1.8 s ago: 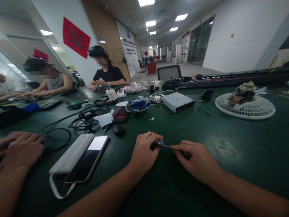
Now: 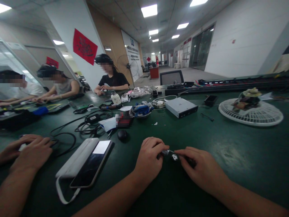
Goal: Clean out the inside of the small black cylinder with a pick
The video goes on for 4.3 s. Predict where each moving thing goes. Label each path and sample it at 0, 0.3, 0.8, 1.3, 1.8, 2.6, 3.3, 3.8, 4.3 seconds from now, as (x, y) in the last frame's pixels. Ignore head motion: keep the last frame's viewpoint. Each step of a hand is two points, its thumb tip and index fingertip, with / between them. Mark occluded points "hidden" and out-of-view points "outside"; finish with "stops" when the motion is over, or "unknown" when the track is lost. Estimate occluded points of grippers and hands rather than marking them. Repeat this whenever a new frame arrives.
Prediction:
small black cylinder with metal rim: (163, 153) (159, 147) (165, 153) (170, 162) (174, 164) (163, 151) (163, 152) (162, 148) (162, 149)
metal pick with dark handle: (185, 157) (182, 153) (186, 151) (186, 158) (185, 159) (183, 160) (184, 159) (185, 154) (182, 157)
left hand: (160, 152)/(169, 149) (157, 150)/(163, 144) (164, 156)/(171, 150) (174, 164)/(180, 158) (175, 165)/(182, 160) (161, 152)/(167, 148) (162, 153)/(168, 148) (162, 150)/(166, 144) (162, 153)/(167, 145)
right hand: (182, 159)/(174, 156) (179, 161)/(178, 157) (179, 157)/(177, 157) (179, 162)/(178, 165) (178, 164)/(177, 155) (180, 161)/(171, 158) (180, 159)/(171, 157) (181, 158)/(177, 155) (182, 157)/(171, 154)

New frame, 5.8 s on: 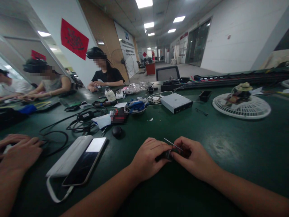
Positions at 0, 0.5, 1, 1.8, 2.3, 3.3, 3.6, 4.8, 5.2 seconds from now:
small black cylinder with metal rim: (165, 155) (157, 146) (159, 148) (156, 142) (164, 154) (164, 153) (164, 150) (165, 154) (164, 154)
small round black insert: (167, 143) (167, 143) (167, 143) (167, 143) (179, 152) hidden hidden hidden hidden
left hand: (170, 159)/(175, 150) (156, 147)/(161, 143) (158, 148)/(164, 143) (157, 144)/(159, 138) (166, 157)/(170, 150) (168, 159)/(172, 149) (168, 157)/(171, 147) (172, 162)/(173, 149) (168, 157)/(171, 150)
right hand: (173, 154)/(173, 151) (175, 152)/(168, 150) (175, 153)/(167, 152) (173, 152)/(170, 149) (172, 154)/(176, 152) (172, 151)/(171, 151) (172, 150)/(170, 150) (174, 152)/(174, 156) (173, 152)/(172, 149)

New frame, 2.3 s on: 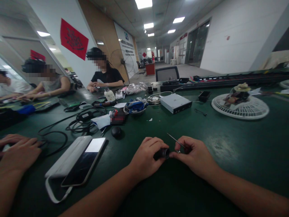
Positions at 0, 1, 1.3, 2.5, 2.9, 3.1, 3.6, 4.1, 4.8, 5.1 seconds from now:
small black cylinder with metal rim: (163, 154) (163, 153) (163, 150) (164, 154) (162, 154) (159, 148) stops
metal pick with dark handle: (182, 145) (179, 149) (180, 148) (178, 149) (178, 148) (177, 147) (176, 151) (176, 151) (176, 154) (177, 150)
left hand: (165, 157)/(169, 150) (167, 159)/(171, 149) (167, 157)/(170, 147) (171, 162)/(172, 149) (166, 157)/(170, 151) (158, 152)/(161, 145) (153, 149)/(156, 145) (153, 149)/(157, 146) stops
right hand: (171, 154)/(175, 152) (171, 151)/(170, 151) (171, 150)/(169, 150) (173, 152)/(173, 156) (172, 152)/(171, 149) (175, 148)/(170, 144) (173, 153)/(166, 151) (175, 154)/(166, 152) (175, 156)/(167, 154) (175, 153)/(168, 151)

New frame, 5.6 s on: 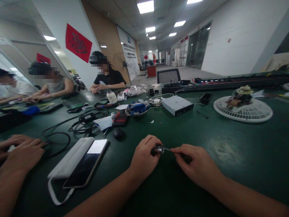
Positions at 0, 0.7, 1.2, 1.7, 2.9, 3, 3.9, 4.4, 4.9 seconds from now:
small black cylinder with metal rim: (158, 149) (155, 145) (157, 146) (164, 156) (167, 157) (163, 151) (158, 149) (155, 142) (161, 149)
left hand: (157, 151)/(162, 148) (155, 147)/(158, 141) (158, 148)/(159, 143) (167, 159)/(170, 155) (169, 160)/(175, 153) (164, 155)/(168, 148) (157, 151)/(163, 146) (157, 145)/(158, 137) (161, 152)/(166, 143)
right hand: (178, 157)/(170, 154) (176, 157)/(178, 159) (176, 157)/(175, 153) (174, 155)/(168, 150) (177, 153)/(173, 149) (179, 151)/(173, 151) (176, 160)/(167, 157) (177, 152)/(178, 158) (178, 152)/(183, 159)

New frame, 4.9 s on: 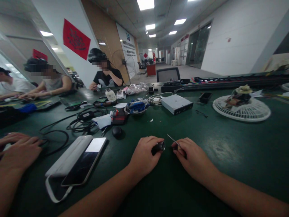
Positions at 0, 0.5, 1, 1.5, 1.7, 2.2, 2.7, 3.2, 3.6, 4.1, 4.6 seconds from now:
small black cylinder with metal rim: (159, 147) (165, 155) (168, 160) (168, 159) (167, 160) (163, 149) (156, 143) (158, 146) stops
metal pick with dark handle: (180, 147) (186, 151) (183, 149) (181, 150) (181, 151) (179, 149) (177, 152) (179, 153) (179, 150) (177, 154) (177, 153)
left hand: (160, 150)/(164, 142) (169, 161)/(174, 149) (166, 158)/(177, 157) (170, 160)/(176, 154) (170, 162)/(175, 156) (164, 153)/(165, 143) (156, 147)/(158, 141) (157, 148)/(160, 144) stops
right hand: (176, 151)/(181, 157) (177, 155)/(190, 162) (173, 160)/(182, 157) (174, 156)/(181, 160) (175, 158)/(182, 160) (175, 152)/(172, 150) (176, 154)/(167, 151) (176, 153)/(167, 150) (177, 151)/(168, 150) (175, 156)/(166, 154) (176, 154)/(167, 152)

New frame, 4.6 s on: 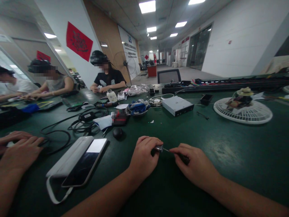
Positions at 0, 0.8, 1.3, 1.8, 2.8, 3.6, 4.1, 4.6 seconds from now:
small black cylinder with metal rim: (158, 149) (158, 147) (166, 157) (168, 161) (158, 150) stops
small round black insert: hidden (172, 152) hidden hidden hidden hidden hidden (165, 150)
left hand: (157, 151)/(163, 147) (159, 149)/(163, 143) (170, 161)/(175, 152) (169, 161)/(179, 158) (157, 151)/(163, 148) (156, 151)/(165, 146) (156, 153)/(163, 147) (158, 153)/(165, 148)

